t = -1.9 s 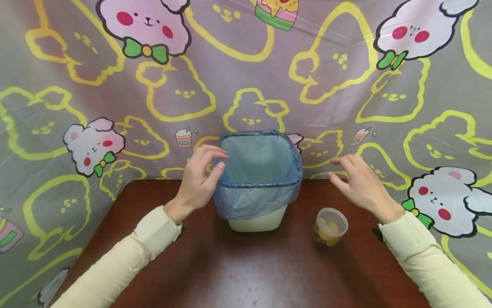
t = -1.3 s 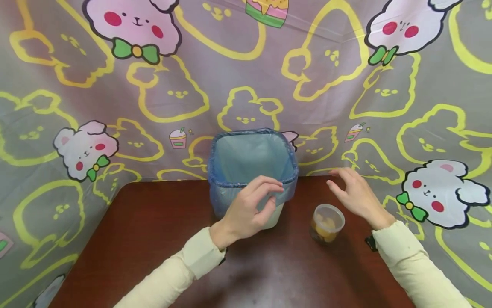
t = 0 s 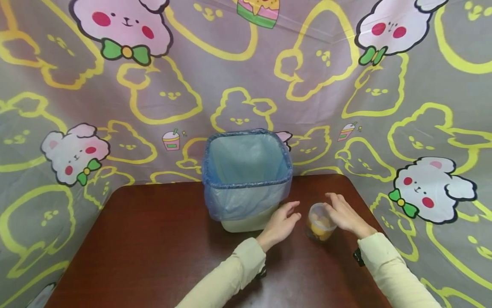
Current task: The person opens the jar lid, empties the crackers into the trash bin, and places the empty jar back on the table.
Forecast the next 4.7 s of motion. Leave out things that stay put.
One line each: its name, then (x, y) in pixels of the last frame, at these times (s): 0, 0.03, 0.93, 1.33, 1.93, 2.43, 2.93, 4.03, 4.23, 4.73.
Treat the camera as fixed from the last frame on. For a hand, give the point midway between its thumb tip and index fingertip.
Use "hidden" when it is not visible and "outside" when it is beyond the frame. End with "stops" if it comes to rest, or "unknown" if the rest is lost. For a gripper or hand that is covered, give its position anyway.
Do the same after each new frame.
clear plastic jar of crackers: (321, 224) (321, 224) (321, 224) (320, 223) (319, 223) (317, 225) (315, 228) (308, 236) (307, 237) (303, 239)
round translucent jar lid: (323, 216) (323, 216) (323, 216) (322, 216) (320, 216) (319, 218) (316, 220) (309, 227) (308, 228) (304, 231)
left hand: (300, 207) (301, 207) (305, 209) (309, 212) (312, 215) (311, 216) (307, 218) (302, 223) stops
right hand: (325, 199) (325, 199) (321, 206) (321, 206) (319, 207) (318, 209) (315, 213) (308, 221) (306, 223) (302, 221)

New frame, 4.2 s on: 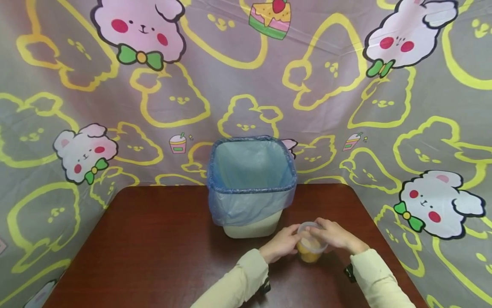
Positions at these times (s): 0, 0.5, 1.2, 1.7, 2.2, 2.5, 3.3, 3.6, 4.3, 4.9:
clear plastic jar of crackers: (311, 245) (307, 247) (300, 250) (293, 252) (288, 254) (284, 255) (273, 257) (268, 258) (259, 263) (255, 266)
round translucent jar lid: (312, 236) (308, 238) (301, 241) (294, 244) (289, 246) (285, 247) (274, 250) (268, 251) (260, 255) (255, 257)
left hand: (305, 231) (302, 232) (297, 234) (292, 236) (287, 238) (282, 239) (270, 240) (265, 241) (254, 245) (250, 247)
right hand: (309, 231) (305, 229) (299, 234) (294, 237) (291, 242) (288, 243) (277, 245) (272, 246) (262, 251) (258, 253)

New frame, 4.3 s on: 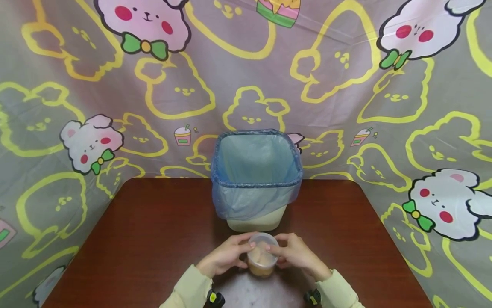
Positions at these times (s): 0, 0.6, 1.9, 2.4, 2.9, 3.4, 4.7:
left hand: (258, 240) (254, 242) (261, 254) stops
right hand: (266, 246) (261, 248) (258, 256) (258, 258) unknown

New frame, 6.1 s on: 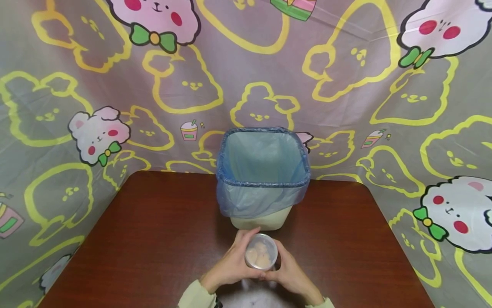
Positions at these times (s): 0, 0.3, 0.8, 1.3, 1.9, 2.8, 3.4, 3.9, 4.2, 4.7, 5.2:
left hand: (263, 252) (262, 251) (259, 252) (259, 254) (260, 252) (266, 252) (264, 254) (261, 254) (258, 254) (253, 253) (253, 253)

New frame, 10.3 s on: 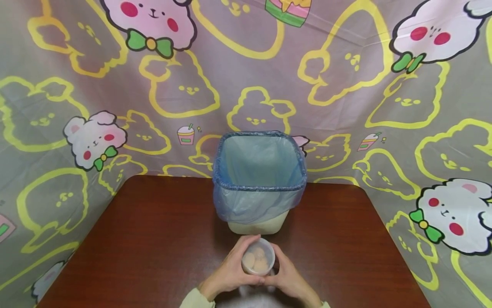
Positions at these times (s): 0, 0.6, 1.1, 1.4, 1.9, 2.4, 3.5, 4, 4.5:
round translucent jar lid: (258, 256) (258, 255) (258, 256) (258, 256) (258, 256) (258, 255) (256, 251) (253, 250) (248, 253)
left hand: (263, 259) (253, 258) (251, 256) (255, 257) (261, 258) (262, 258) (260, 258) (257, 258) (253, 259)

